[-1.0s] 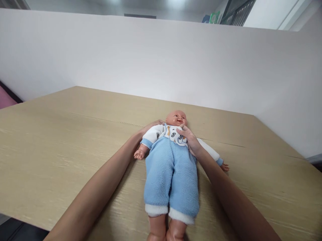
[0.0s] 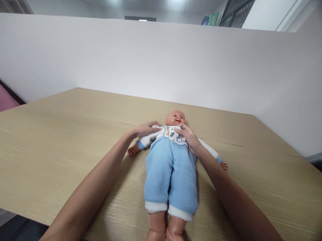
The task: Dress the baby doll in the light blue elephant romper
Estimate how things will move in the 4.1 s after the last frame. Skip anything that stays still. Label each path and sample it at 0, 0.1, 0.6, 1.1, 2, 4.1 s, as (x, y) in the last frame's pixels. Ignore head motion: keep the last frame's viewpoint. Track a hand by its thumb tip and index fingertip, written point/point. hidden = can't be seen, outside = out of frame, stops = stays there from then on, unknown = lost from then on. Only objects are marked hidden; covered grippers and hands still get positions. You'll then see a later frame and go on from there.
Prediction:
left hand: (163, 129)/(162, 128) (162, 129)/(163, 128) (156, 134)/(150, 132) (168, 126)/(161, 122) (196, 144)/(198, 140) (183, 129)/(185, 126)
right hand: (175, 129)/(179, 130) (174, 130)/(180, 132) (179, 130)/(185, 132) (213, 160)/(216, 152) (193, 143)/(200, 135) unknown

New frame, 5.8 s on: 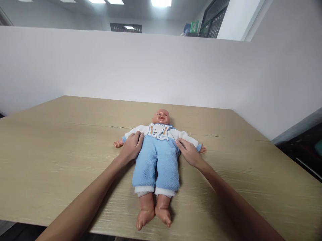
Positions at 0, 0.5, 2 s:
left hand: (144, 135)/(143, 139) (142, 135)/(141, 138) (179, 130)/(179, 122)
right hand: (176, 142)/(177, 147) (180, 139)/(182, 142) (181, 150)/(181, 141)

